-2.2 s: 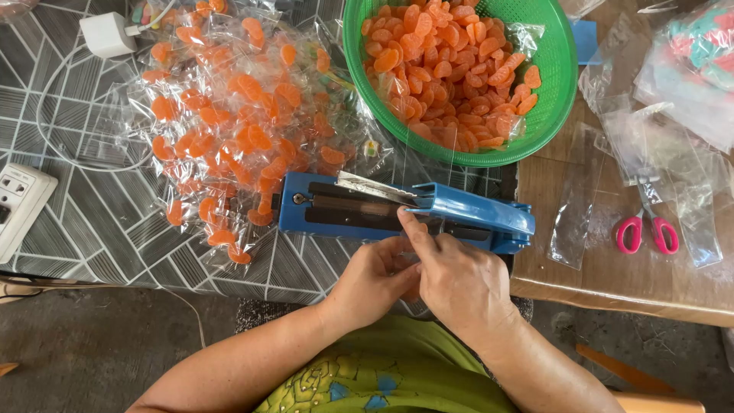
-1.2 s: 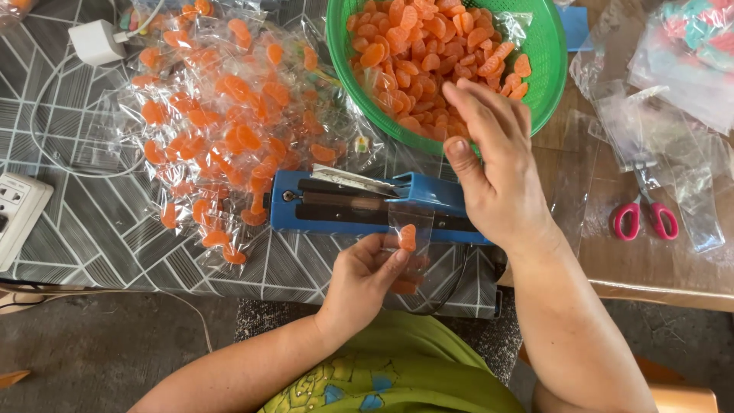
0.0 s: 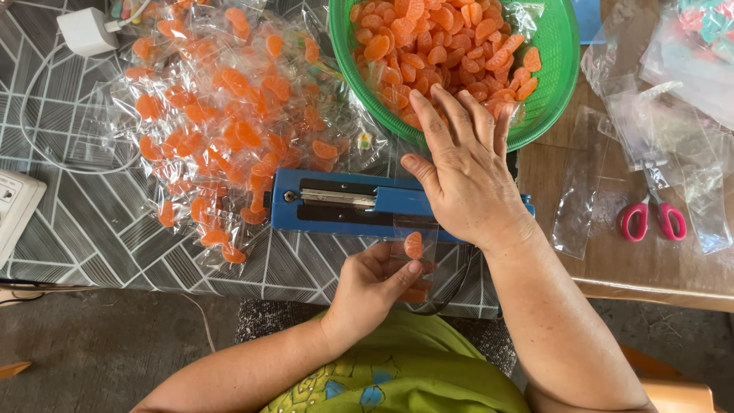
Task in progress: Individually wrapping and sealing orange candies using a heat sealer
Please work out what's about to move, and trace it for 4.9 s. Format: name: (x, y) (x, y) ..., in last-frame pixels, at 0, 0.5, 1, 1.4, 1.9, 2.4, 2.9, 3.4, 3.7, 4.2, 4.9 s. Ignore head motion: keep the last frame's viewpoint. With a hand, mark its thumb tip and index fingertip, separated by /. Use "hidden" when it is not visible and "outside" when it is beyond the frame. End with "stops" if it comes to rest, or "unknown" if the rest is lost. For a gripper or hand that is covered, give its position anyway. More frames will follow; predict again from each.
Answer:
clear plastic sleeve with several candies: (413, 252) (414, 252) (413, 254) (414, 254) (413, 256) (415, 256) (408, 257) (420, 247) (426, 261) (408, 250) (402, 268)
left hand: (417, 265)/(419, 251) (419, 264)/(422, 250) (417, 263)/(421, 252) (416, 266)/(419, 251) (413, 264)/(421, 250) (415, 266)/(423, 249) (415, 267)/(419, 251) (423, 266)/(423, 238) (425, 272)/(424, 259) (402, 242)/(418, 244) (408, 259)/(413, 254)
right hand: (405, 158)/(415, 95) (408, 157)/(412, 100) (424, 146)/(431, 87) (493, 246)/(490, 238) (436, 254)/(417, 209) (438, 253)/(423, 212) (427, 256)/(400, 209) (470, 276)/(453, 247) (449, 281)/(419, 260) (423, 286)/(415, 266) (443, 91)/(440, 70)

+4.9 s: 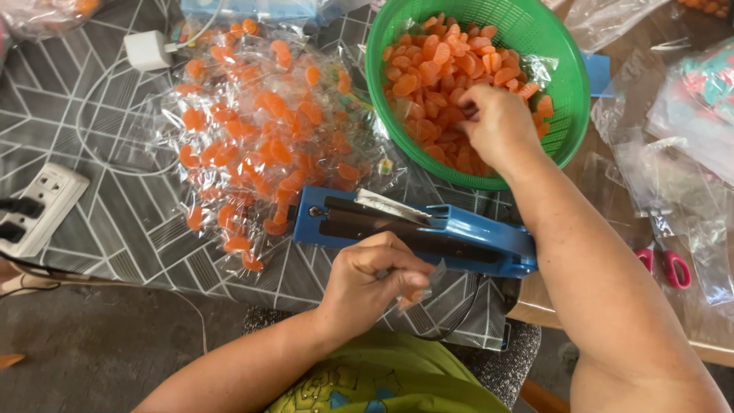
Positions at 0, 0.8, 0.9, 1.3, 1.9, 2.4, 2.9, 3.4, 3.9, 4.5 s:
clear plastic sleeve with several candies: (417, 285) (431, 286) (433, 288) (436, 283) (425, 318) (411, 296) (407, 297) (418, 283) stops
orange candy slice: hidden (457, 278) (463, 276) (439, 270) (434, 296) (431, 282) (427, 269) (424, 259) stops
left hand: (424, 276)/(428, 272) (441, 282)/(444, 268) (443, 286)/(443, 268) (440, 288)/(442, 268) (430, 325)/(439, 313) (418, 268)/(421, 285) (415, 276)/(413, 288) (420, 277)/(430, 271) (427, 285)/(431, 272) (422, 286)/(430, 280)
right hand: (460, 126)/(459, 107) (477, 273)/(460, 273) (479, 272)/(463, 273) (487, 286)/(459, 261) (460, 274)/(456, 253) (394, 327)/(413, 244) (393, 329)/(405, 241) (443, 194)/(445, 115) (406, 188)/(418, 129) (407, 183)/(414, 131)

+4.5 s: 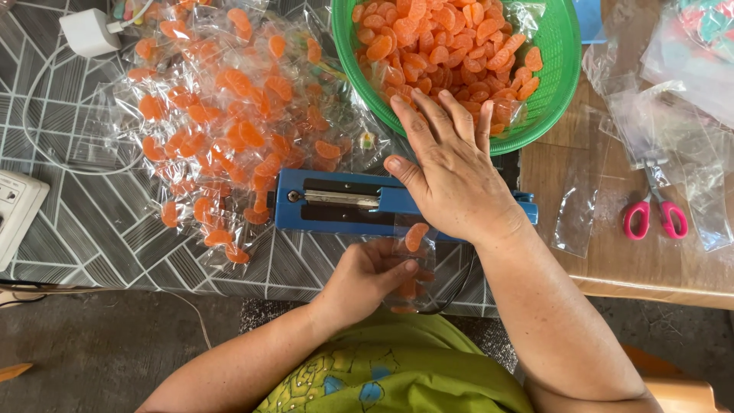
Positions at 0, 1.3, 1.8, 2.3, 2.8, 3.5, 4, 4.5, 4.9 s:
pink-handled scissors: (654, 202) (654, 202) (654, 202) (637, 246) (552, 333) (469, 288) (467, 283) (461, 286) (461, 283)
left hand: (415, 264)/(423, 257) (413, 269)/(421, 257) (408, 269)/(419, 258) (412, 274)/(419, 266) (417, 271)/(422, 265) (420, 269)/(422, 276) stops
right hand: (390, 158)/(394, 100) (536, 184)/(550, 188) (648, 231)/(644, 236) (623, 264)/(655, 237) (549, 362)/(524, 311) (472, 312)/(460, 282) (470, 308)/(456, 280) (463, 314)/(454, 288) (464, 312)/(456, 287)

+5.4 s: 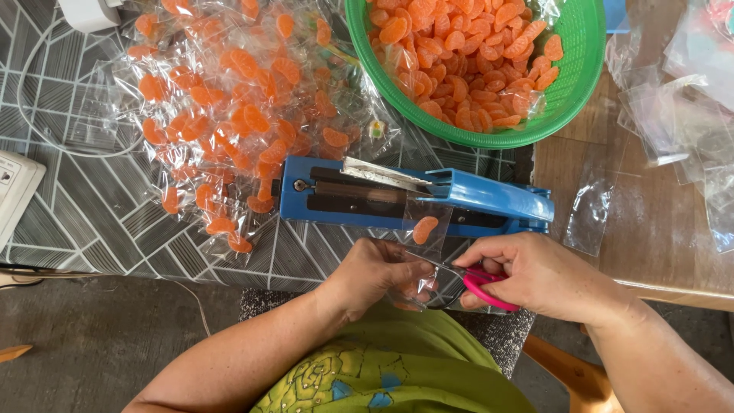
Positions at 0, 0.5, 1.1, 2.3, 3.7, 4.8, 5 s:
clear plastic sleeve with several candies: (419, 255) (419, 254) (419, 255) (408, 258) (429, 285) hidden hidden
pink-handled scissors: (463, 276) (454, 274) (449, 272) (475, 338) (452, 322) (619, 238) (628, 220)
left hand: (432, 267)/(432, 272) (433, 270)/(431, 275) (439, 273)/(430, 273) (393, 300)/(418, 263) (409, 316)/(446, 290) (415, 204)/(399, 200) (411, 200)/(409, 189)
right hand: (459, 305)/(455, 278) (447, 302)/(450, 279) (442, 300)/(444, 276) (457, 379)/(442, 314) (433, 366)/(467, 338) (589, 246)/(628, 238) (593, 221)/(638, 219)

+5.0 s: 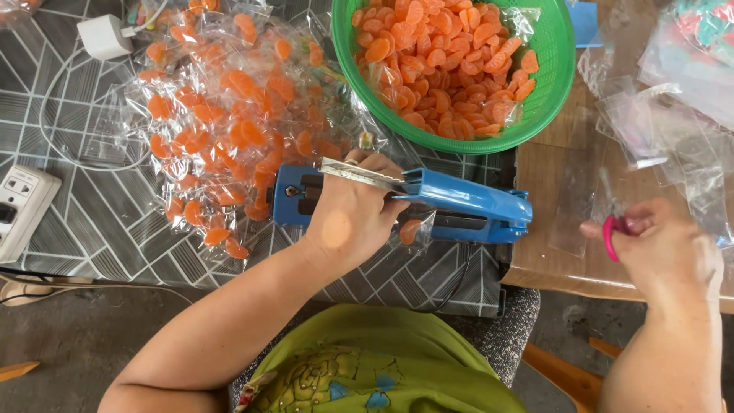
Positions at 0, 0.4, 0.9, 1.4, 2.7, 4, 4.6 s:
long clear plastic sleeve: (576, 189) (576, 189) (579, 209) (432, 275) (383, 271) (410, 276) (424, 289)
left hand: (400, 202)/(398, 191) (409, 221)/(408, 222) (291, 191)/(305, 191) (452, 263)/(470, 262) (378, 257)/(376, 269) (429, 305)/(432, 240) (410, 307)/(419, 294)
right hand: (580, 221)/(624, 219) (614, 224)/(627, 208) (566, 230)/(567, 228) (407, 365)/(411, 355) (511, 74)/(491, 50) (443, 276)/(432, 269) (462, 287)/(456, 274)

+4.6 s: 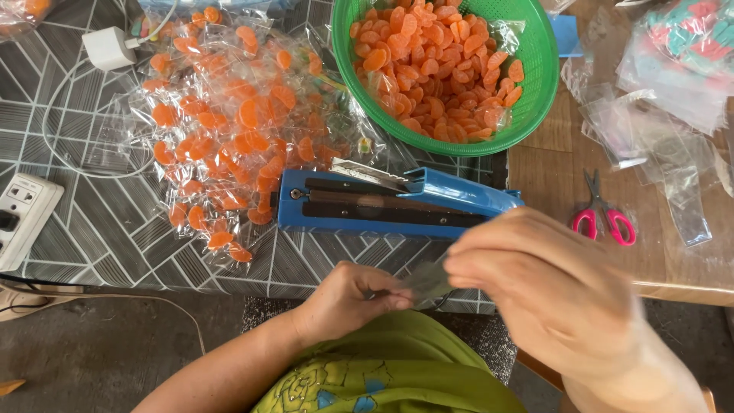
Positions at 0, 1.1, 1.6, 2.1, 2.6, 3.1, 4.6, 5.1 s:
long clear plastic sleeve: (422, 285) (402, 168) (400, 163) (403, 160) (403, 159) (404, 159) (411, 160) (412, 161)
left hand: (408, 307)/(415, 294) (392, 242)/(404, 243) (397, 237)/(407, 236) (402, 234)/(413, 231) (410, 237)/(416, 239) (412, 241)/(421, 239) (404, 229)/(416, 238) (409, 233)/(409, 238)
right hand: (458, 278)/(453, 267) (515, 205)/(490, 187) (394, 158)/(393, 83) (382, 162)/(384, 90) (372, 159)/(377, 98) (370, 158)/(382, 94) (446, 237)/(438, 209) (427, 231)/(402, 199)

